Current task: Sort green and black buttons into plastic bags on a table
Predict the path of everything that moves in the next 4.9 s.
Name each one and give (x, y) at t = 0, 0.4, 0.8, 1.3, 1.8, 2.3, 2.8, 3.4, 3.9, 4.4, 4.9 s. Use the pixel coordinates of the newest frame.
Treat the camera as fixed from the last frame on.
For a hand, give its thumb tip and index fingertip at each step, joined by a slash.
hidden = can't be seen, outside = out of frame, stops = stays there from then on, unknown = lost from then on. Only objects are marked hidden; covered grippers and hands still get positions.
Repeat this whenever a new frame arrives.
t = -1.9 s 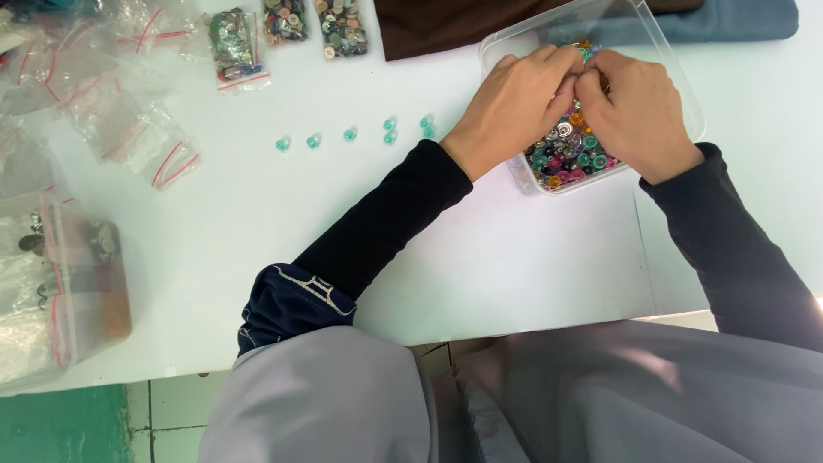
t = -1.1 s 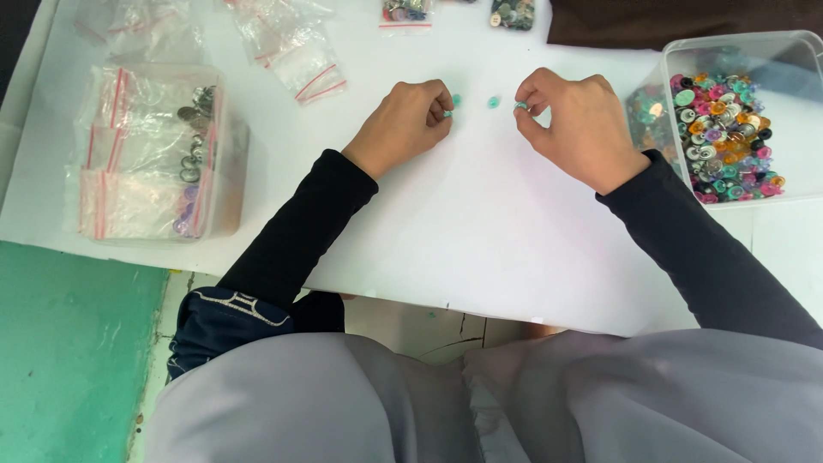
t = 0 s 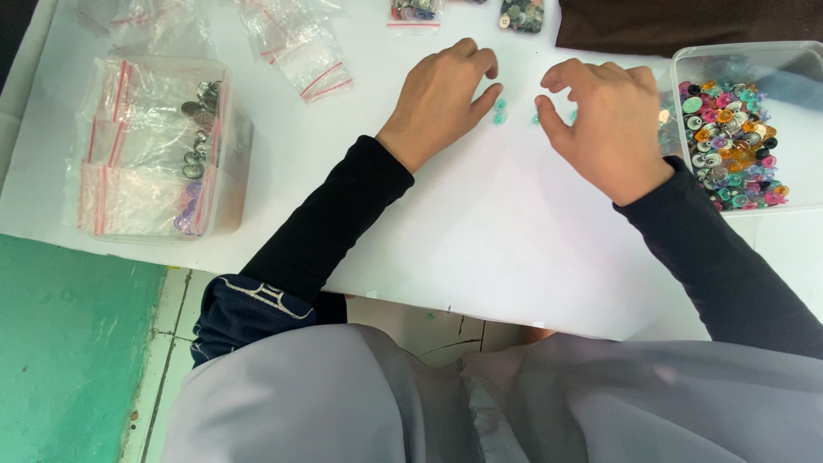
left hand: (496, 86)/(486, 78) (701, 117)/(698, 109) (676, 170)/(678, 174) (656, 125)/(665, 129) (699, 171)/(694, 134) (665, 140)/(676, 146) (728, 98)/(732, 93) (507, 81)/(502, 86) (427, 124)/(429, 128) (433, 115)/(430, 114) (338, 126)/(346, 96)
right hand: (545, 97)/(551, 87) (701, 132)/(706, 125) (679, 206)/(687, 190) (710, 155)/(703, 152) (734, 133)/(720, 125) (749, 143)/(731, 126) (718, 107)/(725, 94) (512, 86)/(520, 73) (437, 130)/(446, 119) (460, 129)/(454, 114) (392, 111)/(391, 102)

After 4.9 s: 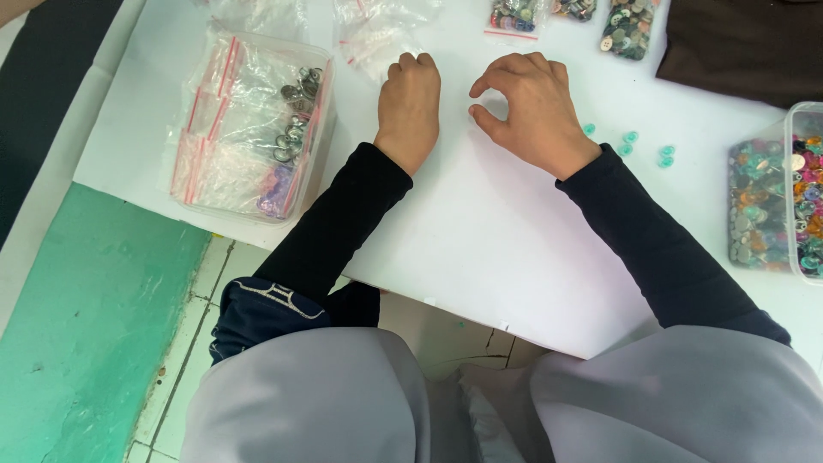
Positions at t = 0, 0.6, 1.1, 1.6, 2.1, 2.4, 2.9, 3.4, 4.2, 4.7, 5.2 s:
small clear zip bag with red strip: (388, 54) (441, 74) (561, 34) (595, 65) (602, 62) (593, 60) (602, 70) (525, 41) (502, 51) (552, 106) (527, 96)
translucent green button: hidden hidden hidden hidden hidden hidden hidden (515, 121) (529, 98) hidden hidden
left hand: (406, 115)/(421, 86) (440, 51)/(442, 51) (559, 43)/(578, 2) (602, 98)/(611, 26) (605, 103)/(612, 17) (606, 96)/(610, 22) (610, 106)/(615, 38) (545, 53)/(538, 6) outside/(529, 9) (552, 52)/(579, 100) (520, 41)/(567, 72)
right hand: (474, 108)/(475, 98) (489, 62)/(491, 60) (562, 39)/(540, 53) (590, 57)/(571, 91) (621, 47)/(588, 58) (609, 60)/(602, 58) (596, 60)/(593, 86) (583, 73)/(553, 67) (528, 102)/(518, 95) (579, 78)/(568, 70) (487, 334)/(459, 299)

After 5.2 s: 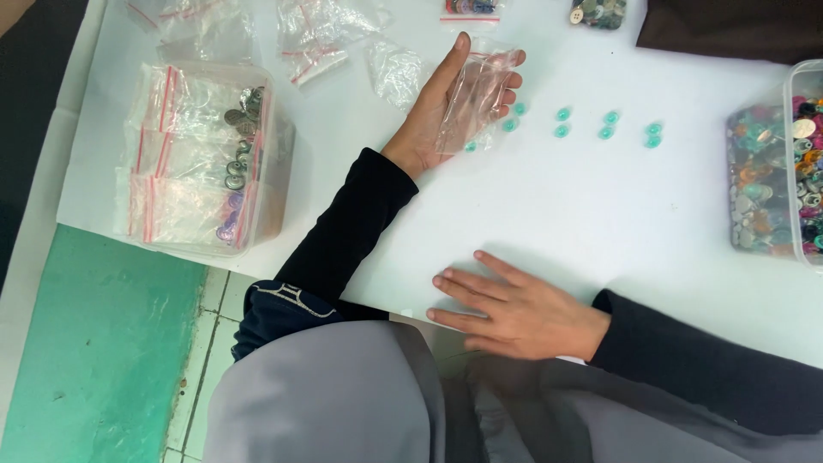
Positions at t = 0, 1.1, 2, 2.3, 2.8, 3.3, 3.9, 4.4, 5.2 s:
small clear zip bag with red strip: (473, 98) (476, 106) (459, 89) (464, 93) (480, 117) (476, 92) (520, 139) (513, 98) (538, 134)
translucent green button: (519, 109) (519, 109) (519, 109) (530, 117) (509, 85) hidden hidden hidden hidden
translucent green button: (509, 125) (509, 125) (509, 125) (522, 124) (511, 102) hidden hidden hidden hidden
translucent green button: (562, 130) (562, 130) hidden hidden hidden (561, 128) (544, 113) hidden hidden
left hand: (462, 37)/(524, 60) (466, 42)/(527, 67) (432, 22)/(495, 32) (444, 26)/(507, 43) (484, 61)/(526, 92) (451, 28)/(518, 40) (522, 99)/(561, 127) (499, 31)/(562, 53) (544, 73)/(590, 115)
right hand: (464, 345)/(429, 313) (561, 188)/(563, 175) (519, 125)/(507, 78) (520, 124)/(511, 121) (518, 75)/(508, 64) (561, 135)/(546, 122) (542, 117)/(541, 105) (589, 144)/(585, 112) (587, 83)/(585, 66)

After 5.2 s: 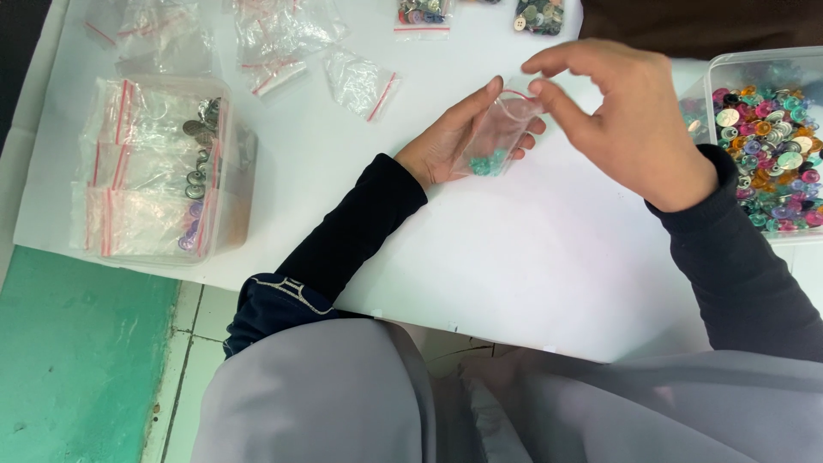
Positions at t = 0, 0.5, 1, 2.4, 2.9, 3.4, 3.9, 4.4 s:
small clear zip bag with red strip: (496, 134) (490, 115) (491, 127) (511, 71) (513, 76) (521, 73) (525, 69) (526, 80)
left hand: (497, 76)/(543, 113) (474, 51)/(534, 74) (491, 68)/(539, 88) (492, 113)/(486, 91) (493, 120)/(476, 116) (498, 117)/(489, 126) (503, 114)/(500, 115) (487, 116)/(475, 117)
right hand: (533, 82)/(531, 67) (602, 139)/(579, 139) (516, 81)/(506, 71) (506, 102)/(509, 88) (505, 105)/(505, 89) (498, 105)/(494, 94) (505, 94)/(504, 101) (497, 106)/(494, 103)

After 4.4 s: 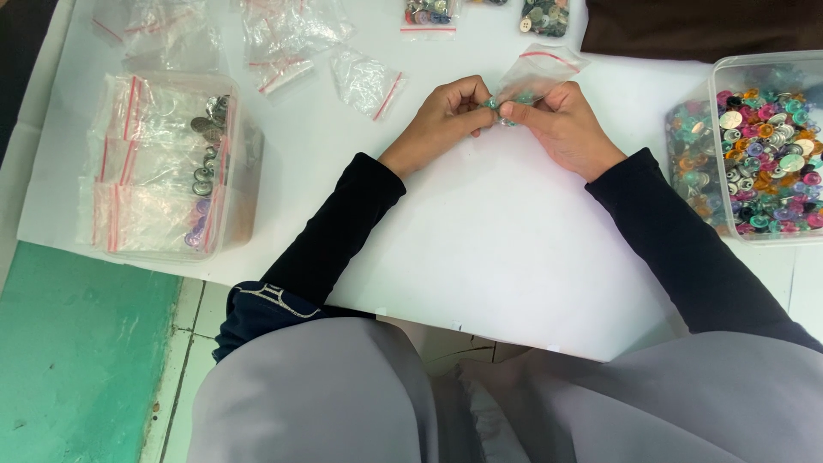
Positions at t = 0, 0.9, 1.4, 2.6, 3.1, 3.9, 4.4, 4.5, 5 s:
small clear zip bag with red strip: (531, 82) (525, 74) (520, 71) (492, 100) (500, 89) (507, 74) (501, 68) (501, 68) (506, 74)
left hand: (491, 119)/(479, 119) (499, 106)/(496, 114) (502, 112)/(485, 117) (501, 102)/(508, 93) (503, 111)/(488, 116) (498, 98)/(494, 102) (493, 98)/(487, 105) (492, 102)/(499, 95) (496, 111)/(475, 110)
right hand: (502, 109)/(499, 105) (511, 107)/(515, 82) (512, 105)/(514, 82) (513, 100)/(511, 92) (521, 87)/(520, 87) (513, 99)/(509, 73) (517, 98)/(514, 70) (515, 97)/(515, 71) (512, 99)/(516, 98)

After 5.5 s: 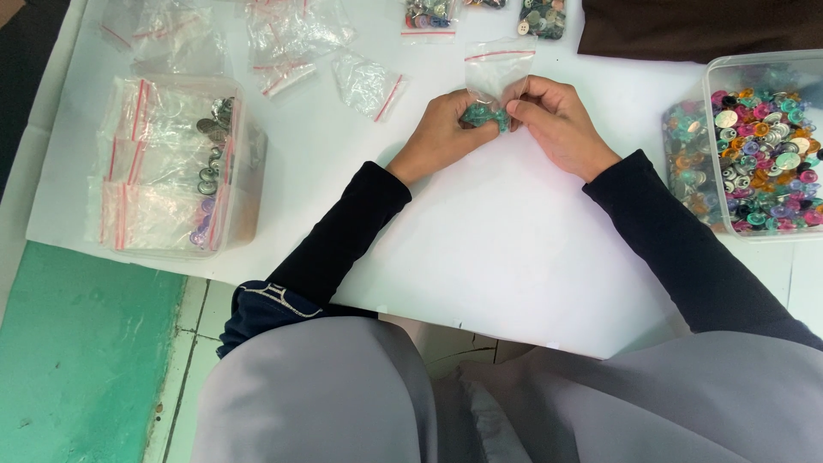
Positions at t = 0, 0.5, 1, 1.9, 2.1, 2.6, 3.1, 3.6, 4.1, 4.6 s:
small clear zip bag with red strip: (495, 85) (510, 81) (514, 74) (509, 70) (509, 71) (521, 77) (508, 106) (507, 136) stops
left hand: (492, 125)/(493, 126) (506, 122)/(481, 120) (495, 103)/(497, 98) (494, 100)/(498, 95) (489, 89)/(481, 107) (492, 98)/(493, 105) (487, 130)/(479, 128) (495, 112)/(485, 120) (491, 103)/(482, 116) (491, 102)/(480, 115)
right hand: (508, 106)/(505, 108) (515, 104)/(517, 96) (507, 102)/(509, 88) (508, 99)/(509, 102) (512, 98)/(513, 99) (504, 107)/(507, 105) (507, 107)/(506, 96) (521, 117)/(515, 109) (522, 114)/(531, 121) (527, 108)/(527, 118)

